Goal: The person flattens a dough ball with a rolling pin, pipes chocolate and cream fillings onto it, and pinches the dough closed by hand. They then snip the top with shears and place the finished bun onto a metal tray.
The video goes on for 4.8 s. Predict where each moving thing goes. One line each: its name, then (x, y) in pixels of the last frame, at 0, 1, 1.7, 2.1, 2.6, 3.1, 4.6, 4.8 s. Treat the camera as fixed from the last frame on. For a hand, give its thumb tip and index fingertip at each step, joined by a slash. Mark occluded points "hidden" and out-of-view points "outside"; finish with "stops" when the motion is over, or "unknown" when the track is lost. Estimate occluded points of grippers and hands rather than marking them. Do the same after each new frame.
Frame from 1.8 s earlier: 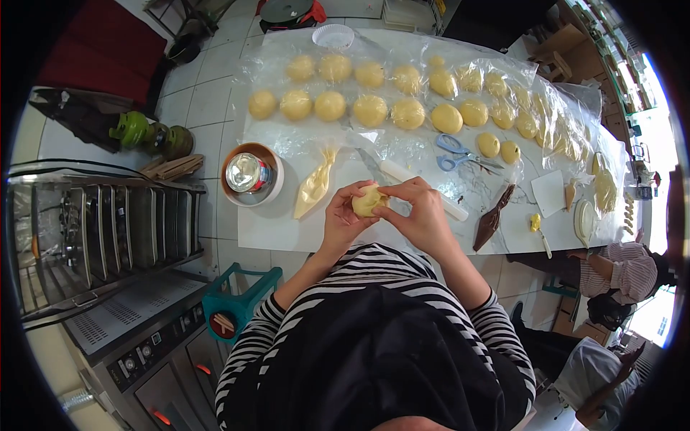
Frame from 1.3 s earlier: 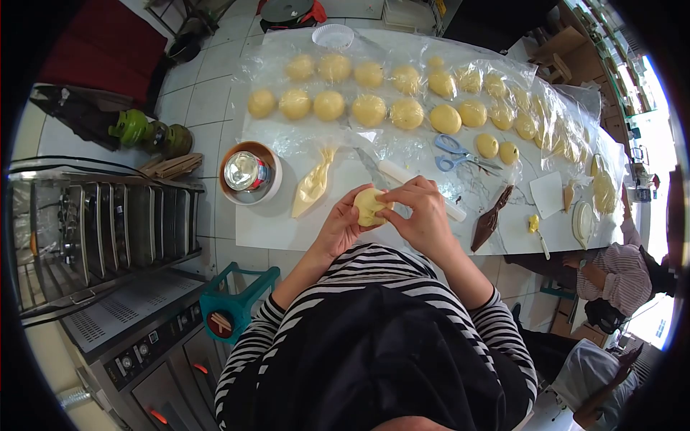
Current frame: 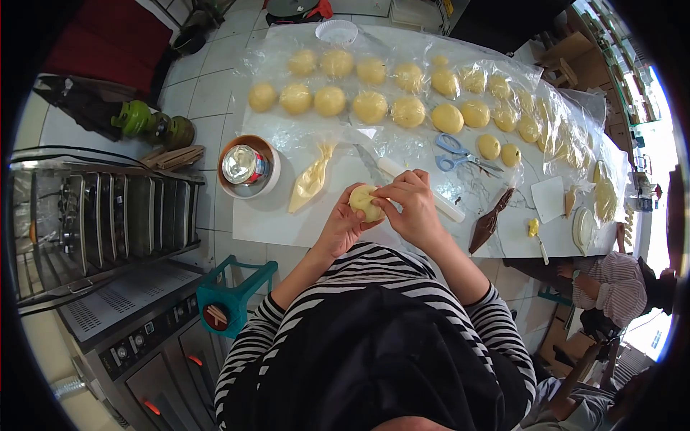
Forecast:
left hand: (360, 207)/(365, 180) (351, 195)/(375, 176) (359, 202)/(375, 181) (374, 212)/(374, 179) (363, 203)/(359, 183) (372, 212)/(354, 180) (367, 211)/(365, 172) (361, 197)/(366, 166)
right hand: (381, 202)/(380, 194) (383, 204)/(380, 197) (390, 199)/(393, 187) (393, 200)/(392, 191) stops

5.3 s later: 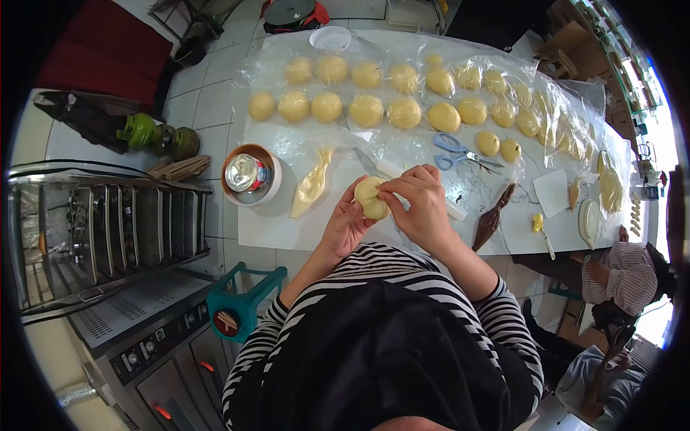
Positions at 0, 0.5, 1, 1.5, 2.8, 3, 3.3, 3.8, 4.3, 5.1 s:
yellow dough bun: (371, 198) (367, 191) (367, 192) (373, 190) (370, 189) (373, 193) (372, 191) (372, 193) (369, 182) (380, 181)
left hand: (354, 198)/(366, 175) (352, 194)/(360, 168) (356, 198)/(356, 169) (355, 194)/(357, 172) (353, 189)/(371, 167) (359, 197)/(363, 170) (353, 187)/(371, 172) (364, 199)/(363, 172) (352, 184)/(362, 158) (359, 181)/(370, 154)
right hand: (386, 195)/(384, 186) (385, 193)/(384, 182) (389, 188)/(388, 176) (384, 191)/(381, 182) (389, 192)/(384, 184) (390, 193)/(386, 184) (383, 192)/(382, 180) (388, 192)/(383, 183) (391, 186)/(388, 169) (391, 180)/(390, 171)

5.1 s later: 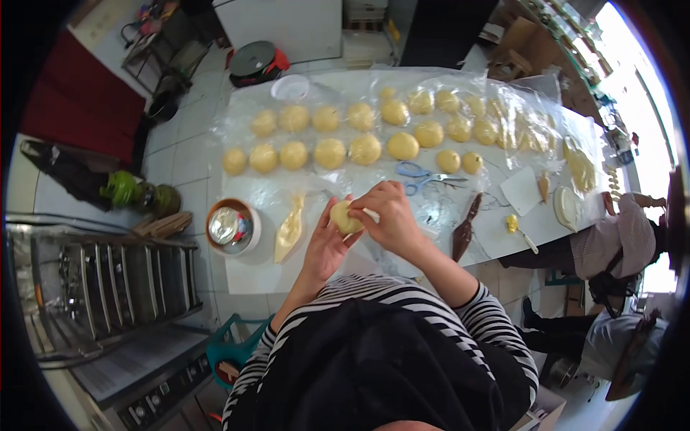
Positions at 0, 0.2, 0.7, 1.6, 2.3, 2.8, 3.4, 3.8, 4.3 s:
left hand: (328, 220)/(335, 194) (326, 214)/(342, 195) (336, 210)/(353, 190) (335, 212)/(346, 191) (338, 214)/(341, 192) (342, 212)/(345, 191) (338, 210)/(345, 191) (332, 207)/(347, 192) (338, 210)/(349, 193)
right hand: (355, 215)/(354, 206) (355, 219)/(352, 211) (360, 212)/(356, 205) (363, 214)/(369, 205) (366, 211)/(364, 204) stops

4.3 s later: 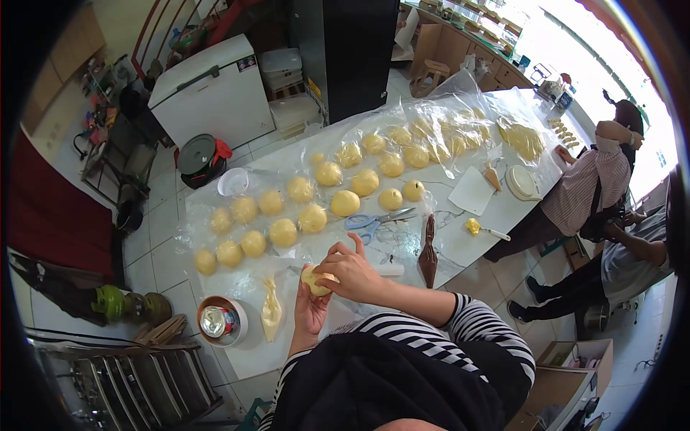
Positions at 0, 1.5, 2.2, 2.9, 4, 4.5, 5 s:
right hand: (323, 278)/(319, 274) (326, 273)/(319, 266) (324, 280)/(322, 277) (324, 277)/(321, 270) (325, 277)/(320, 256) (372, 212)/(402, 179) (315, 280)/(307, 267)

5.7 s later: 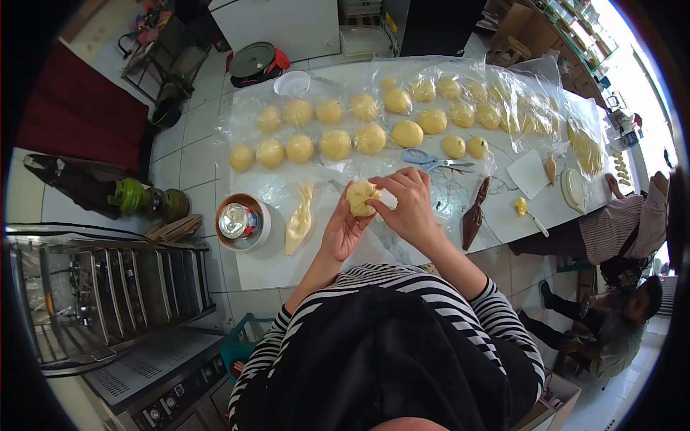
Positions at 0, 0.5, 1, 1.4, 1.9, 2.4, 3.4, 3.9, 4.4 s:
left hand: (341, 196)/(353, 179) (347, 202)/(354, 184) (356, 208)/(355, 187) (342, 208)/(352, 178) (355, 214)/(357, 186) (348, 214)/(361, 180) (354, 207)/(363, 187) (358, 212)/(351, 186) (338, 206)/(351, 185)

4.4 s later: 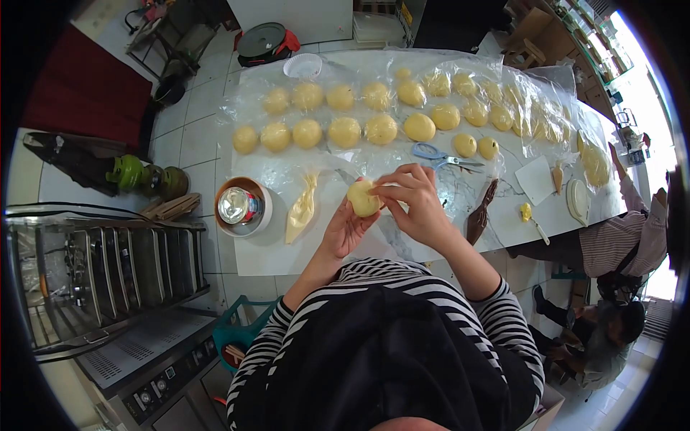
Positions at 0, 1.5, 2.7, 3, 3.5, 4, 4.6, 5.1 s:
yellow dough bun: (364, 198) (373, 212) (379, 219) stops
blue-handled scissors: (444, 159) (444, 159) (448, 163) (444, 165) (412, 209) (399, 212) (418, 168) (423, 171)
white rolling pin: hidden (409, 200) (409, 200) (409, 200) (409, 200) (409, 200) (409, 200) (386, 194)
left hand: (346, 198)/(360, 176) (384, 224)/(383, 187) (382, 235)/(380, 197) (385, 232)/(376, 189) (387, 231)/(378, 187) (386, 230)/(377, 185) (370, 225)/(357, 192) (286, 269)/(281, 261)
right hand: (384, 201)/(377, 193) (391, 227)/(396, 190) (424, 164)/(420, 150) (435, 168)/(427, 153) (423, 251)/(418, 205) (401, 255)/(401, 210) (405, 172)/(418, 156) (381, 205)/(376, 171)

